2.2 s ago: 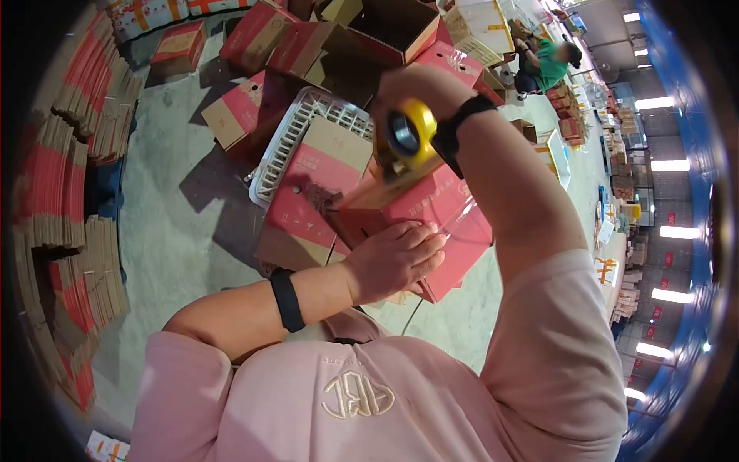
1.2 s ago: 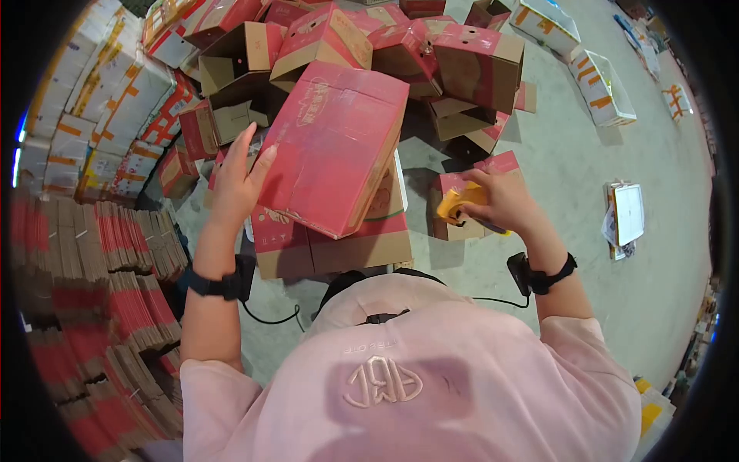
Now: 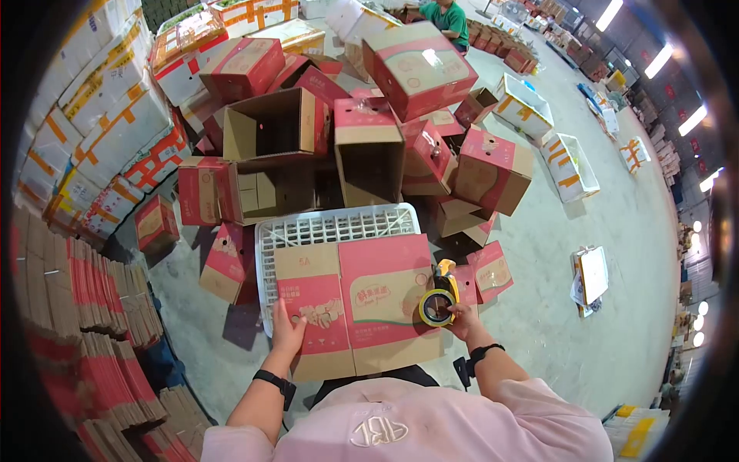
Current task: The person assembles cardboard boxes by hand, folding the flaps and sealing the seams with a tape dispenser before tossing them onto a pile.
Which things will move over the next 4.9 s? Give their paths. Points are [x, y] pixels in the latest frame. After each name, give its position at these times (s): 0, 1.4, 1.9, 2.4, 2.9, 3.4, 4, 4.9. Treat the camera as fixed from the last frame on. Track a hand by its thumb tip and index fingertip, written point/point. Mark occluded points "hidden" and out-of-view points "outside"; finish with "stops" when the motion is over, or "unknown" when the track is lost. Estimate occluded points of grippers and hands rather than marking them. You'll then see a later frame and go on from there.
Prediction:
yellow tape dispenser: [439, 298] [495, 223] [489, 190] [466, 231] [423, 277] [435, 253] [422, 299] [310, 302]
red and brown cardboard box: [358, 306] [417, 298] [429, 302] [414, 319] [393, 331] [368, 286] [375, 297] [386, 294]
left hand: [304, 319]/[282, 298] [331, 327]/[311, 263] [385, 323]/[411, 283] [510, 337]/[529, 299] [398, 417]/[404, 394] [311, 287]/[291, 269] [379, 343]/[360, 306] [386, 355]/[378, 318]
right hand: [448, 305]/[443, 301] [500, 259]/[513, 218] [497, 216]/[506, 191] [512, 238]/[497, 232] [448, 279]/[420, 243] [460, 258]/[441, 230] [445, 327]/[451, 280] [276, 298]/[280, 269]

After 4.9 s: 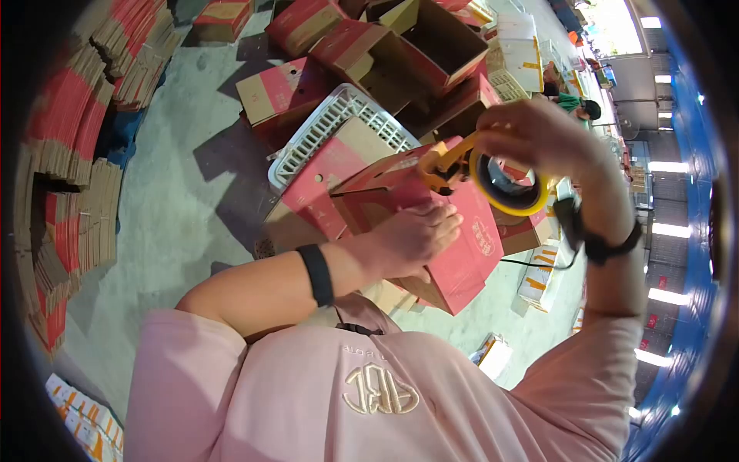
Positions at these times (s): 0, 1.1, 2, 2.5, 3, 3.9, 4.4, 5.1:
yellow tape dispenser: [494, 173] [539, 172] [469, 324] [496, 274] [457, 243] [479, 298] [499, 279] [531, 244]
red and brown cardboard box: [427, 225] [427, 234] [440, 220] [459, 175] [494, 164] stops
red and brown cardboard box: [326, 185] [326, 185] [326, 185] [326, 185] [371, 219] [396, 247] [431, 251] [445, 257]
left hand: [425, 270]/[456, 233] [414, 303]/[443, 279] [440, 302]/[473, 278] [533, 202]/[518, 163] [323, 187]/[318, 164] [436, 158]/[414, 117] [444, 166]/[427, 123] [465, 288]/[483, 267]
right hand: [482, 146]/[484, 132] [533, 155]/[542, 151] [470, 322]/[478, 311] [501, 258]/[513, 239] [463, 253]/[459, 250] [484, 333]/[494, 294] [499, 306]/[512, 275] [540, 260]/[538, 247]

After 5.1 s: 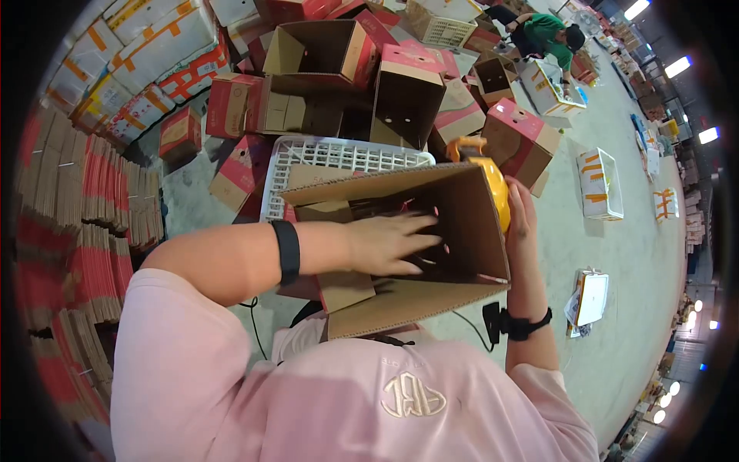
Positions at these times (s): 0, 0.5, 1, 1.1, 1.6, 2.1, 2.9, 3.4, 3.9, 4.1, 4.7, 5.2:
yellow tape dispenser: [487, 182] [500, 92] [433, 184] [434, 176] [467, 154] [409, 205] [314, 150] [505, 306] [497, 198] [459, 90] [387, 156] [432, 272]
red and brown cardboard box: [398, 248] [385, 244] [367, 243] [370, 228] [385, 229] [330, 227] [323, 232] [390, 250] [367, 242] [338, 240] [355, 256] [473, 298]
left hand: [417, 274]/[435, 241] [385, 290]/[409, 258] [332, 294]/[336, 265] [319, 245]/[314, 209] [337, 173]/[326, 153] [370, 271]/[372, 215] [373, 271]/[377, 218] [372, 269]/[373, 235] [338, 279]/[335, 240] [368, 296]/[379, 271] [387, 300]/[399, 275] [395, 295]/[399, 257]
right hand: [504, 195]/[505, 178] [520, 119]/[513, 89] [457, 184]/[442, 159] [458, 182]/[446, 156] [500, 164]/[487, 144] [426, 228]/[443, 179] [281, 139]/[296, 125] [508, 309]/[505, 280] [477, 191]/[484, 177] [438, 72]/[451, 63] [358, 155]/[373, 135] [431, 280]/[441, 261]

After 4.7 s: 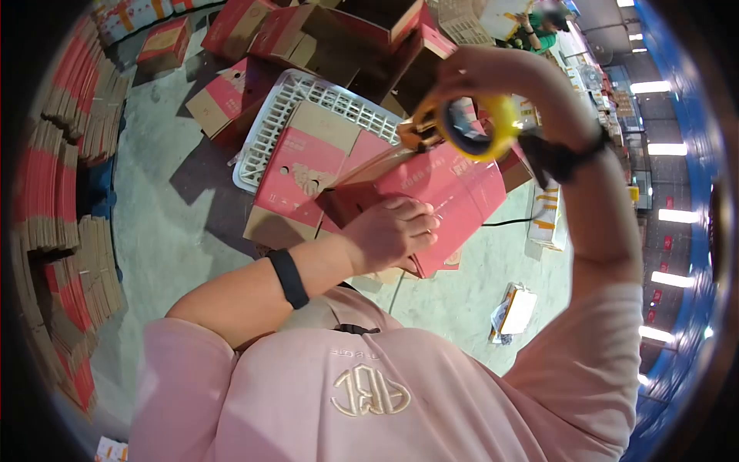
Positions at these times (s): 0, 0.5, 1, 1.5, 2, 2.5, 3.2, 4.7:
yellow tape dispenser: [464, 125] [425, 246] [532, 117] [424, 233] [468, 239] [504, 192] [514, 194] [451, 193]
red and brown cardboard box: [421, 208] [564, 272] [597, 29] [628, 79] [628, 79] [628, 79] [628, 79] hidden
red and brown cardboard box: [309, 179] [309, 179] [309, 179] [353, 192] [397, 227] [468, 206] [461, 214] [388, 202]
left hand: [410, 264]/[434, 239] [433, 258]/[451, 221] [428, 71]/[424, 36] [292, 166]/[281, 148] [304, 109]/[309, 90] [371, 138]/[367, 77] [498, 271]/[526, 243] [388, 260]/[408, 206]
right hand: [441, 112]/[452, 101] [423, 254]/[433, 238] [542, 143]/[534, 127] [424, 243]/[420, 239] [468, 258]/[473, 240] [505, 223]/[516, 196] [532, 204]/[526, 195] [462, 228]/[491, 178]

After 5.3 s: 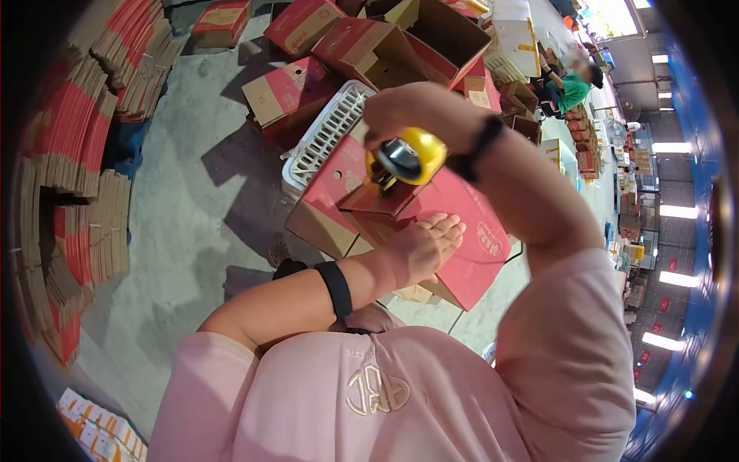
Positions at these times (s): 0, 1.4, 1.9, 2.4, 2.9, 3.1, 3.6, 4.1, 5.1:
yellow tape dispenser: [404, 158] [486, 147] [501, 354] [510, 263] [450, 258] [450, 265] [489, 280] [566, 216] [532, 195]
red and brown cardboard box: [439, 231] [478, 269] [508, 281] [538, 216] [559, 137] stops
red and brown cardboard box: [335, 202] [335, 202] [335, 202] [335, 202] [401, 213] [407, 208] [449, 229] [545, 241] [458, 223]
left hand: [435, 273]/[460, 234] [436, 319]/[461, 289] [450, 318]/[474, 290] [520, 222]/[505, 183] [342, 196]/[330, 171] [366, 171]/[359, 162] [442, 142]/[431, 112] [494, 196]/[511, 155] [456, 258]/[472, 249]
right hand: [364, 134]/[382, 121] [477, 127]/[481, 120] [502, 340]/[509, 329] [520, 261]/[526, 246] [451, 267]/[449, 264] [454, 272]/[451, 268] [495, 307]/[503, 274] [559, 226]/[562, 224] [546, 209]/[542, 178]

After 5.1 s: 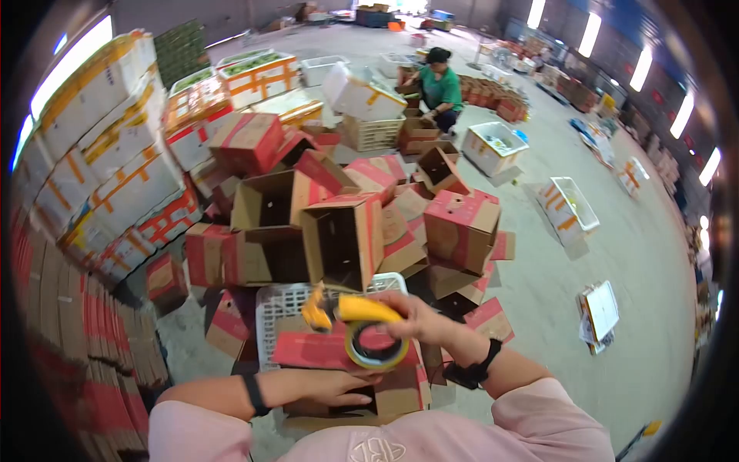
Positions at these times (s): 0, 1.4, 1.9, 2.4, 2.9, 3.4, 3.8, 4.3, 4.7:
yellow tape dispenser: [364, 327] [247, 325] [286, 376] [444, 382] [418, 279] [305, 352] [481, 384] [457, 352] [425, 288]
red and brown cardboard box: [352, 375] [352, 365] [365, 370] [362, 361] [361, 363] [371, 375] [384, 346] [394, 311] [377, 140]
left hand: [361, 405]/[380, 383] [360, 413]/[344, 380] [358, 412]/[347, 383] [364, 412]/[351, 390] [346, 437]/[342, 412] [382, 421]/[377, 400] [385, 417]/[384, 395] [365, 371]/[360, 347] [318, 357]/[300, 340]
right hand: [385, 327]/[374, 291] [224, 321]/[231, 301] [273, 375]/[270, 353] [451, 391]/[438, 374] [394, 278]/[404, 259] [280, 351]/[279, 334] [470, 380]/[465, 365] [442, 342]/[439, 321] [433, 307]/[427, 299]

